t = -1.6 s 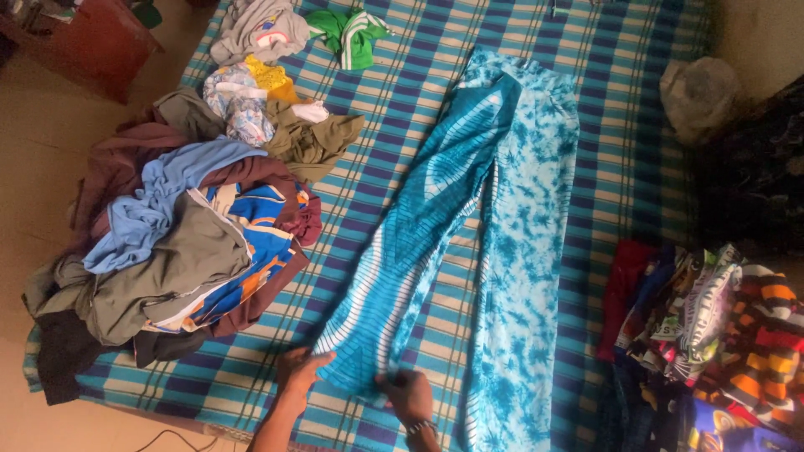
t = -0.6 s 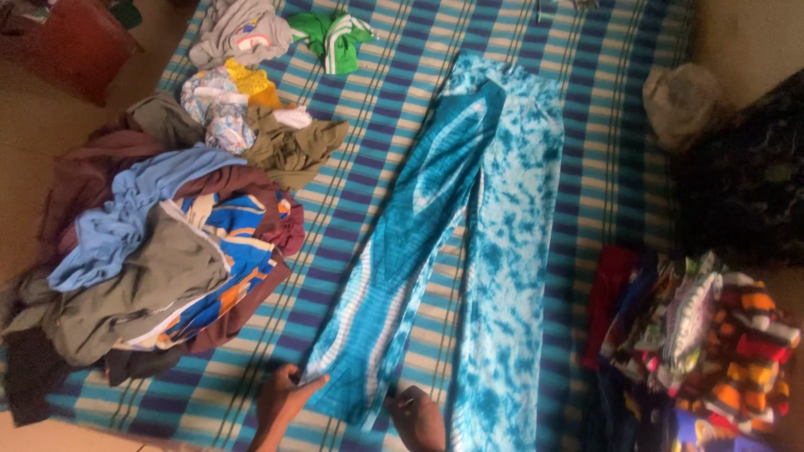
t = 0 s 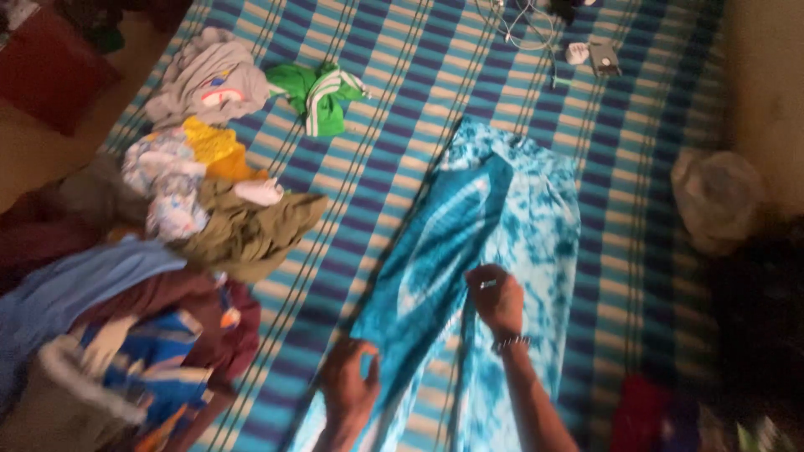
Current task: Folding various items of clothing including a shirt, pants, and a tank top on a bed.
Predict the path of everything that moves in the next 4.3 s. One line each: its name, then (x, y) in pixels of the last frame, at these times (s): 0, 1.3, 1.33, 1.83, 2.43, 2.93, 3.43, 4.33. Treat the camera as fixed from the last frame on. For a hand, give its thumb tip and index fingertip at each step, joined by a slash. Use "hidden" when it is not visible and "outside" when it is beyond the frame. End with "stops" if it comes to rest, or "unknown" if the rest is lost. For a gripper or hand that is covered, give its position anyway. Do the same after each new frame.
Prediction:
blue tie-dye pants: (477, 289) (537, 266) (539, 268) (541, 292) (531, 363) (529, 395) (528, 399) (510, 391)
left hand: (374, 357)/(369, 351) (577, 379)/(584, 345) (579, 383)/(587, 349) (600, 381)/(608, 351) outside/(377, 450) outside outside outside
right hand: (468, 276)/(469, 274) (583, 160)/(592, 160) (583, 165)/(593, 164) (599, 179)/(601, 181) outside outside outside outside

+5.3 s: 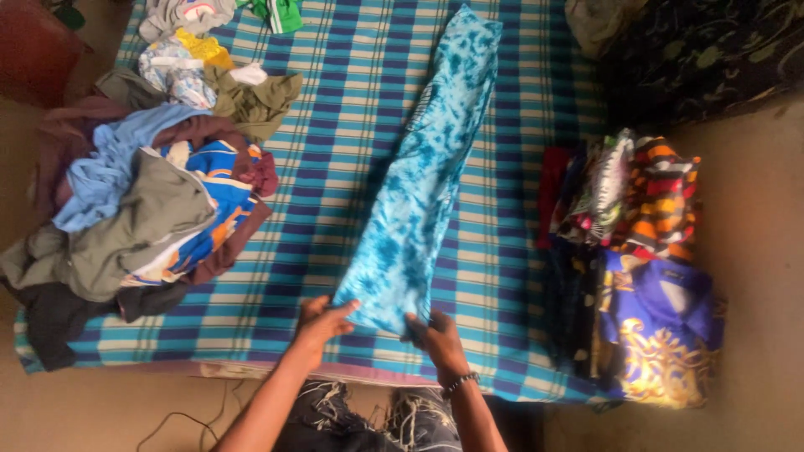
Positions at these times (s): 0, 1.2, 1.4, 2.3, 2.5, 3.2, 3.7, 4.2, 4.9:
blue tie-dye pants: (430, 163) (437, 170) (437, 170) (448, 143) (444, 157) (442, 167) (433, 184) (438, 188) (444, 153)
left hand: (356, 306)/(350, 304) (403, 310)/(387, 270) (407, 301)/(395, 264) (440, 199)/(426, 187) (440, 204)/(428, 191) (387, 308)/(364, 277) (374, 327)/(363, 320) (365, 339)/(356, 337) (396, 209)/(395, 219)
right hand: (409, 315)/(407, 318) (400, 243)/(415, 215) (409, 236)/(440, 210) (490, 26)/(493, 24) (493, 99)/(484, 80) (432, 335)/(444, 341) (403, 342)/(417, 350) (415, 353)/(420, 359) (447, 229)/(447, 241)

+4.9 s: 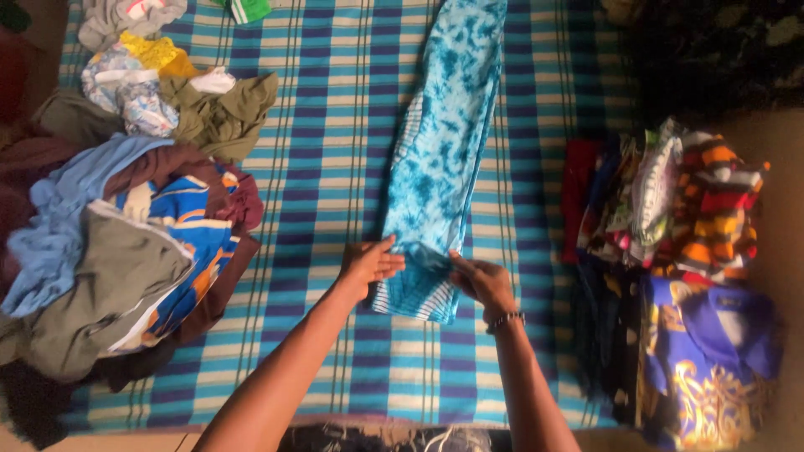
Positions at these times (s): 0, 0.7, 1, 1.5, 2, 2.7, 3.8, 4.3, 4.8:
blue tie-dye pants: (440, 163) (446, 149) (442, 150) (425, 238) (428, 250) (433, 189) (418, 242) (422, 233) (393, 295)
left hand: (393, 241)/(394, 249) (404, 216)/(383, 218) (397, 271)/(369, 269) (371, 380)/(365, 376) (377, 371)/(346, 337) (390, 213)/(365, 210) (395, 199)/(371, 184) (438, 135)/(430, 134) (364, 298)/(367, 290)
right hand: (454, 258)/(456, 269) (443, 229)/(470, 232) (442, 277)/(464, 287) (425, 395)/(439, 396) (431, 409)/(459, 383) (450, 225)/(459, 235) (473, 208)/(495, 213) (455, 143)/(461, 141) (427, 317)/(416, 297)

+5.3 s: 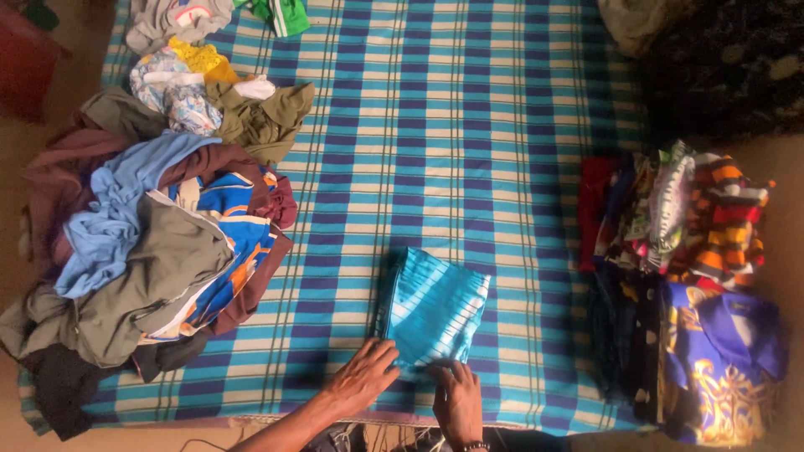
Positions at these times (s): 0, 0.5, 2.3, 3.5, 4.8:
blue tie-dye pants: (432, 311) (433, 318) outside (754, 362) (753, 363)
left hand: (386, 383)/(392, 373) (396, 360)/(380, 370) (530, 423)/(562, 396) (746, 348)/(709, 322) (695, 341)/(646, 312)
right hand: (443, 389)/(430, 370) (421, 324)/(446, 291) unknown

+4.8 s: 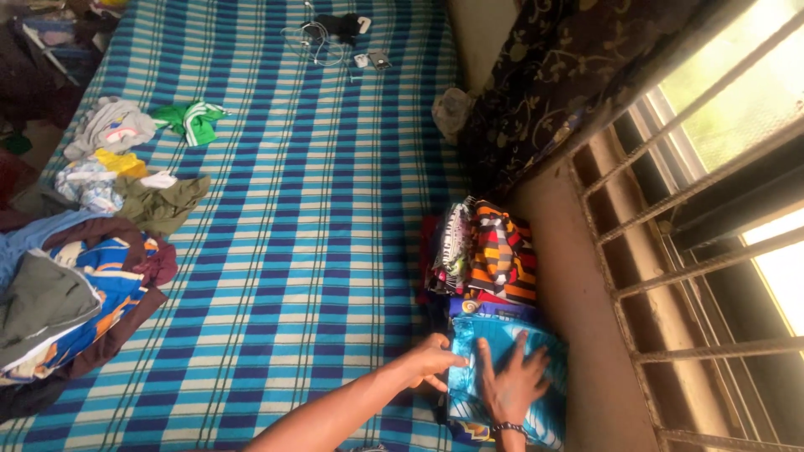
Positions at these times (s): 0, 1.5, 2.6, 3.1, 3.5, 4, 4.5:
light blue tank top: (31, 236) (31, 236) (31, 236) (38, 291) (33, 296) (110, 300) (184, 146)
grey-green garment with white trim: (40, 301) (40, 301) outside outside stops
left hand: (467, 362)/(448, 347) outside outside outside outside outside outside

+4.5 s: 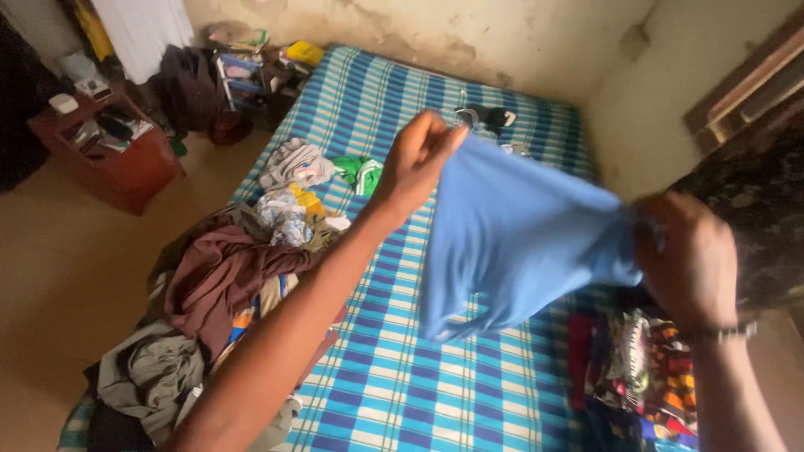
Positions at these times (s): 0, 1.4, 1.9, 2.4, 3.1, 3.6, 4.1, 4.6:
light blue tank top: (515, 239) (505, 345) (542, 372) (560, 317) (588, 302) (550, 359) (542, 276) (577, 223)
left hand: (464, 136)/(444, 151) (511, 321)/(484, 300) (458, 329)/(449, 318) (448, 253)/(452, 233) (484, 255)/(473, 249) (438, 311)/(426, 304) (456, 218)/(454, 219) (444, 187)/(451, 173)
right hand: (640, 229)/(637, 216) (539, 319)/(531, 318) (634, 311)/(621, 312) (687, 321)/(699, 310) (778, 320)/(750, 311) (714, 316)/(702, 315) (689, 273)/(685, 277) (742, 271)/(730, 255)

